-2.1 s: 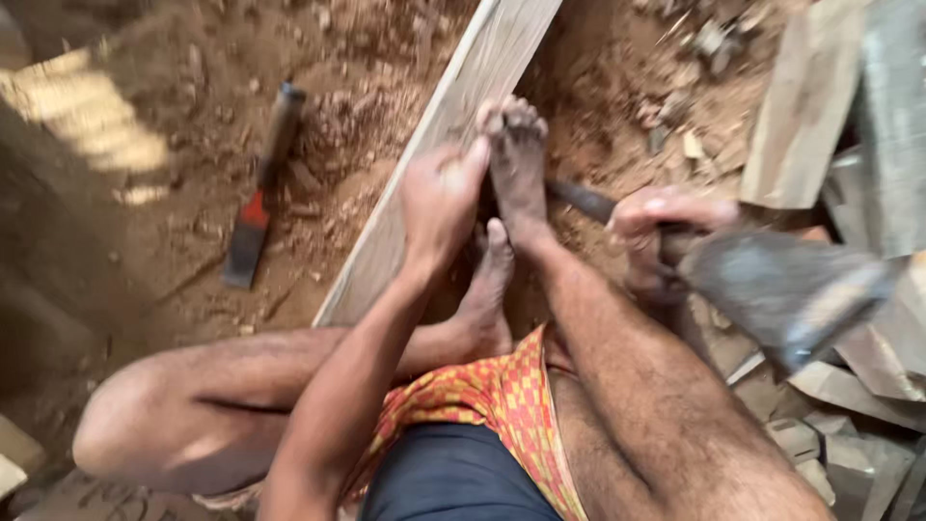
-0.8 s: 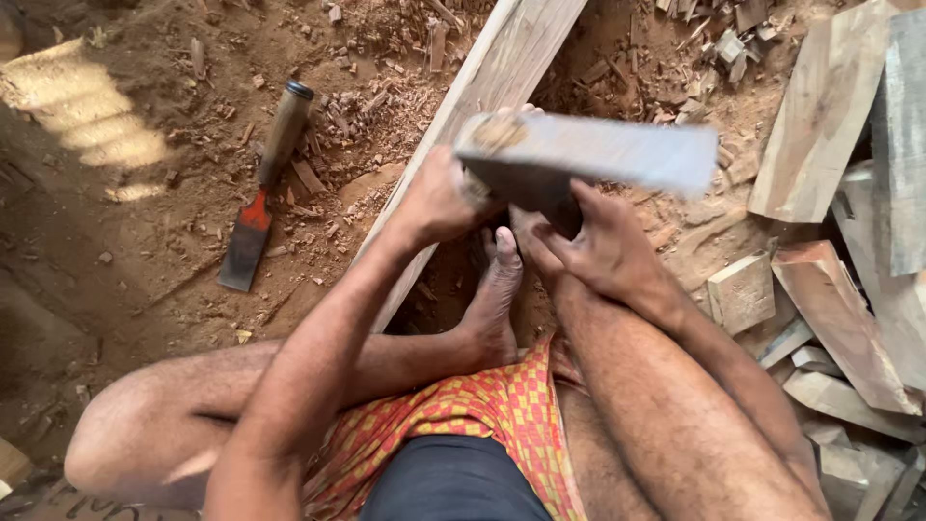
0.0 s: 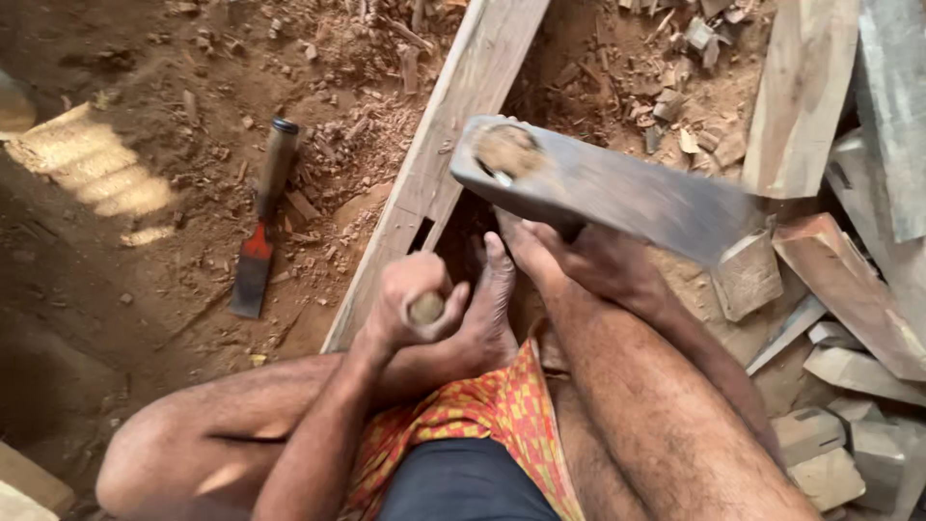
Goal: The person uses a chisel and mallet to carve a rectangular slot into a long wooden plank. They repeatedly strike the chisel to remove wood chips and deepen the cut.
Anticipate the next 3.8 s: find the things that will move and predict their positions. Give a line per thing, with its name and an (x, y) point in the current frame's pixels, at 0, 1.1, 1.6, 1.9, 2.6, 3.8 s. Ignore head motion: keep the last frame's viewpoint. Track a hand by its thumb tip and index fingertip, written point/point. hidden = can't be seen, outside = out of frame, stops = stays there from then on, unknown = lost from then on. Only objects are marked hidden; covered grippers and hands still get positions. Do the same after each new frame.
narrow chisel with round wooden handle: (424, 301) (399, 246) (440, 216) (434, 242) (420, 302) (438, 211)
iron adze with dark handle: (579, 188) (726, 278) (736, 224) (511, 205) (564, 170) (752, 289)
left hand: (474, 277)/(449, 287) (459, 228)/(432, 246) (490, 232)/(459, 224) (491, 222)/(475, 198) (474, 277)/(445, 283) (460, 250)/(446, 218)
right hand: (517, 195)/(525, 143) (478, 160)/(463, 131) (495, 162)/(462, 126) (499, 199)/(503, 145) (530, 190)/(536, 136) (487, 159)/(479, 125)

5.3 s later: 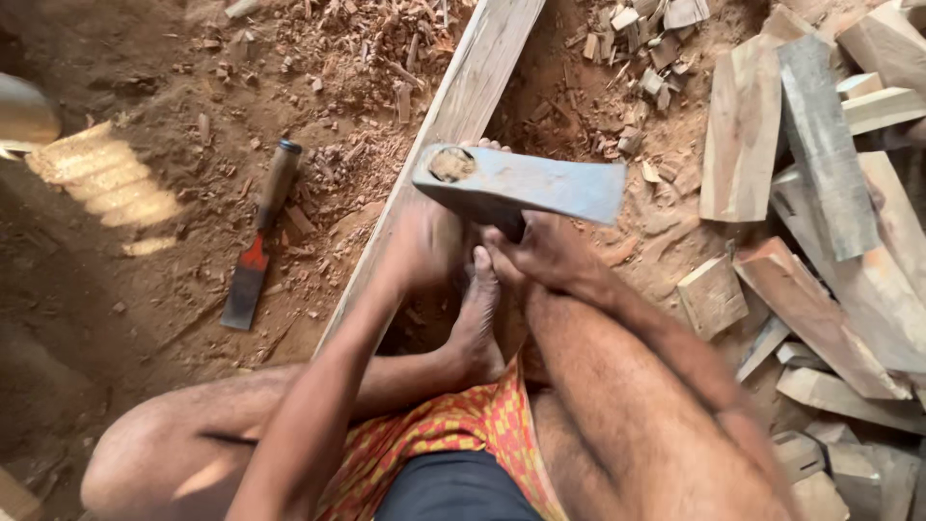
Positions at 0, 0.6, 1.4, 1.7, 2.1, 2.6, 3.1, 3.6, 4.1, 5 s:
narrow chisel with round wooden handle: (446, 239) (455, 215) (431, 174) (439, 202) (458, 200) (461, 192) (467, 182) (442, 200) (452, 155) (470, 209)
iron adze with dark handle: (509, 188) (709, 253) (680, 275) (719, 270) (600, 209) (847, 178) (619, 241) (644, 241) (663, 238) (672, 194)
left hand: (473, 237)/(462, 232) (475, 201)/(460, 217) (468, 183)/(439, 196) (479, 209)/(453, 213) (489, 202)/(481, 187) (493, 190)/(474, 196) (476, 182)/(463, 197) (467, 167)/(455, 184) (492, 166)/(469, 164) (496, 225)/(477, 223)
right hand: (520, 220)/(515, 178) (466, 189)/(468, 156) (456, 175)/(453, 150) (459, 191)/(464, 155) (494, 205)/(503, 157) (473, 171)/(474, 128) (477, 157)/(469, 124) (477, 159)/(461, 134) (465, 153)/(467, 133) (532, 192)/(537, 136)

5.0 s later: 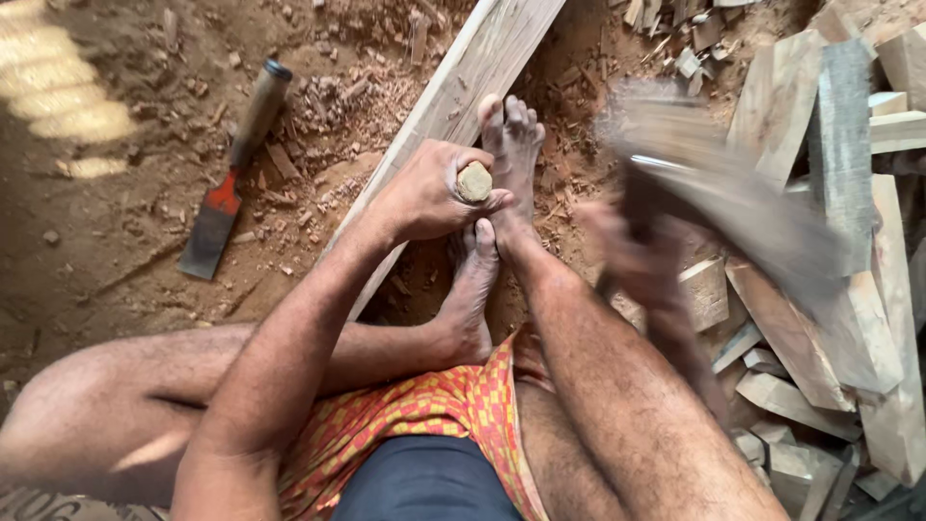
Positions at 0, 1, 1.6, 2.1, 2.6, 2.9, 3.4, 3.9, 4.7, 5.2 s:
narrow chisel with round wooden handle: (473, 182) (478, 99) (484, 155) (484, 156) (451, 180) (491, 120) (479, 152) (460, 189) (425, 260) (474, 135)
iron adze with dark handle: (694, 195) (712, 236) (734, 220) (852, 177) (607, 202) (664, 199) (693, 222) (556, 181) (575, 215) (695, 236)
left hand: (501, 204)/(479, 198) (496, 109)/(482, 120) (513, 173)/(493, 165) (510, 173)/(491, 175) (492, 173)/(464, 185) (495, 124)/(484, 121) (517, 174)/(509, 160) (501, 161)/(498, 148) (481, 244)/(448, 248) (496, 142)/(476, 153)
right hand: (542, 171)/(559, 110) (483, 137)/(489, 104) (525, 159)/(506, 105) (486, 140)/(489, 95) (485, 134)/(489, 107) (480, 116)/(478, 103) (489, 136)/(493, 105) (519, 160)/(523, 111) (503, 160)/(505, 123) (479, 125)/(476, 101)

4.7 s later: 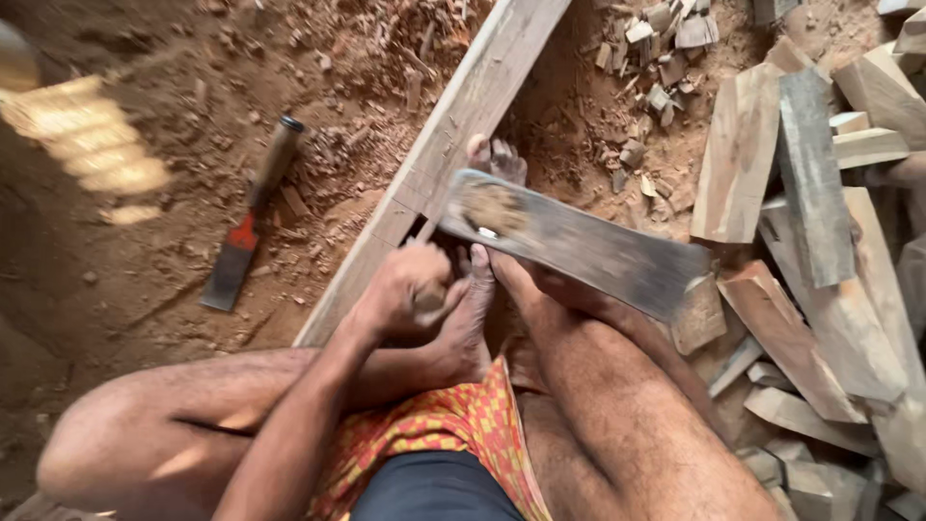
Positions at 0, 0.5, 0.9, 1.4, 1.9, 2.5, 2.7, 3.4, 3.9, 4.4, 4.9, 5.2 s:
narrow chisel with round wooden handle: (428, 289) (469, 177) (480, 164) (485, 193) (484, 192) (417, 274) (492, 167) (478, 192) (474, 189) (440, 254) (471, 201) (475, 141)
iron adze with dark handle: (564, 243) (679, 258) (692, 257) (754, 257) (788, 242) (582, 207) (664, 243) (806, 253) (882, 208) (575, 198) (718, 246) (734, 279)
left hand: (478, 274)/(449, 279) (489, 182)/(472, 193) (501, 155)/(490, 160) (514, 205)/(493, 204) (506, 212)/(489, 204) (467, 246)/(439, 255) (502, 173)/(489, 166) (507, 209)/(499, 194) (499, 196)/(482, 195) (482, 248)/(456, 240) (485, 187)/(473, 194) (492, 160)/(482, 176)
right hand: (496, 198)/(496, 165) (474, 167)/(471, 147) (485, 167)/(484, 143) (481, 186)/(479, 163) (482, 178)/(482, 154) (503, 171)/(504, 144) (476, 165)/(482, 139) (481, 184)/(482, 161) (473, 167)/(474, 144) (503, 169)/(503, 143) (473, 161)/(479, 146) (480, 166)/(486, 150)

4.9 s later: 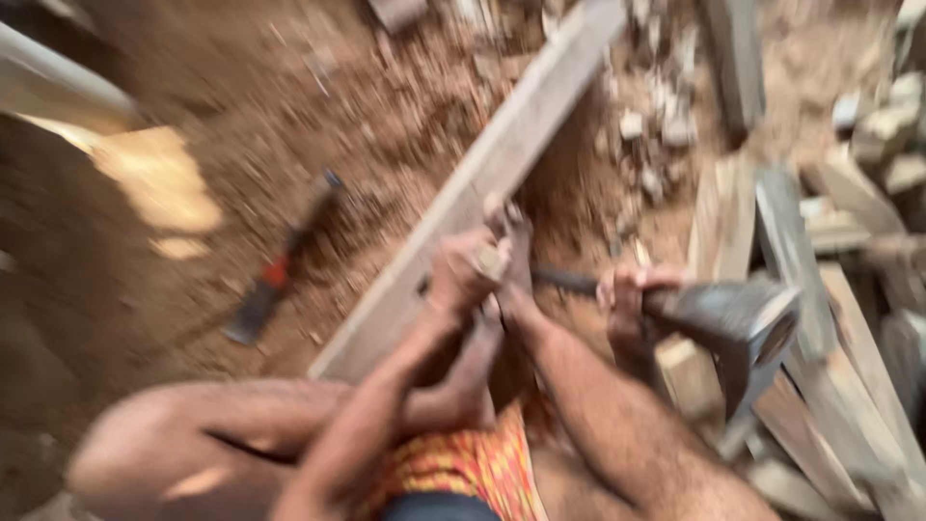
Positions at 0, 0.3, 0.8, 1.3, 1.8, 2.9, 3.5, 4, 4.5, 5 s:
narrow chisel with round wooden handle: (486, 262) (491, 211) (495, 251) (461, 328) (472, 253) (445, 283) (480, 204) (482, 257) (480, 270) (503, 251)
iron adze with dark handle: (709, 316) (726, 347) (775, 327) (689, 340) (721, 349) (504, 254) (667, 308) (704, 318) (576, 269) (614, 260)
left hand: (499, 250)/(488, 256) (505, 228)/(495, 241) (522, 268)/(501, 264) (500, 303)/(471, 314) (509, 268)/(483, 269) (479, 286)/(471, 280) (490, 218)/(478, 227) (528, 274)/(501, 270) (510, 277)/(518, 258) (515, 263)/(518, 249)
right hand: (487, 228)/(492, 216) (492, 232)/(498, 220) (493, 239)/(490, 231) (506, 223)/(504, 223) (496, 222)/(499, 226) (506, 273)/(505, 236) (486, 218)/(490, 200) (497, 243)/(504, 214) (496, 246)/(499, 222) (497, 237)/(498, 213)

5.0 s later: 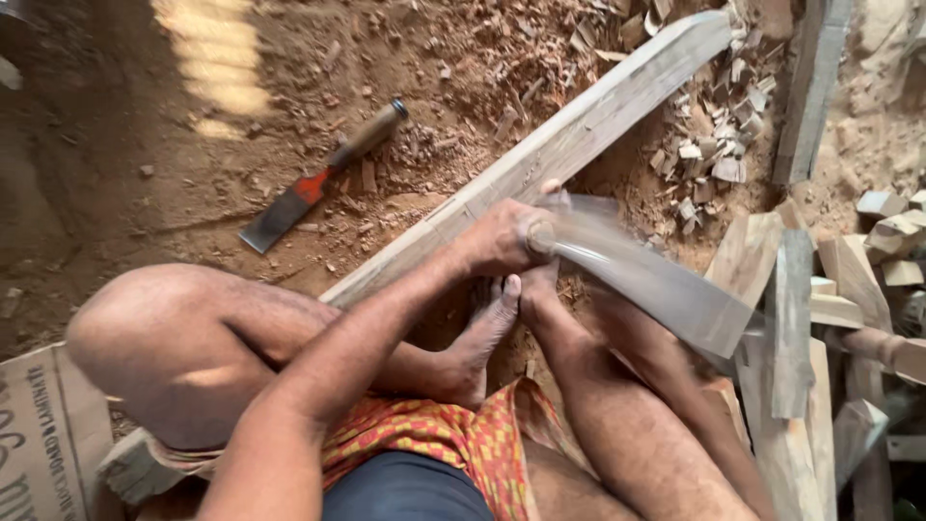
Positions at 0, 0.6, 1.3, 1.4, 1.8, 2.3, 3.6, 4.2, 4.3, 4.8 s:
narrow chisel with round wooden handle: (540, 236) (484, 284) (537, 225) (527, 231) (517, 231) (506, 231) hidden hidden (469, 237) (447, 276)
iron adze with dark handle: (637, 278) (722, 344) (711, 353) (711, 354) (569, 282) (604, 292) (517, 267) (537, 285) (593, 355) (546, 298)
left hand: (548, 252)/(555, 239) (537, 263)/(518, 265) (557, 248)/(542, 232) (552, 258)/(533, 241) (521, 250)/(520, 243) (526, 245)/(518, 236) (489, 250)/(482, 242) (501, 256)/(496, 235) (498, 249)/(477, 245) (492, 272)/(480, 260)
right hand: (530, 222)/(536, 199) (534, 213)/(539, 201) (516, 230)/(517, 216) (517, 234)/(524, 218) (518, 216)/(553, 190) (531, 221)/(550, 197) (523, 280)/(523, 249) (524, 279)/(523, 244) (535, 288)/(536, 251) (520, 236)/(532, 201)

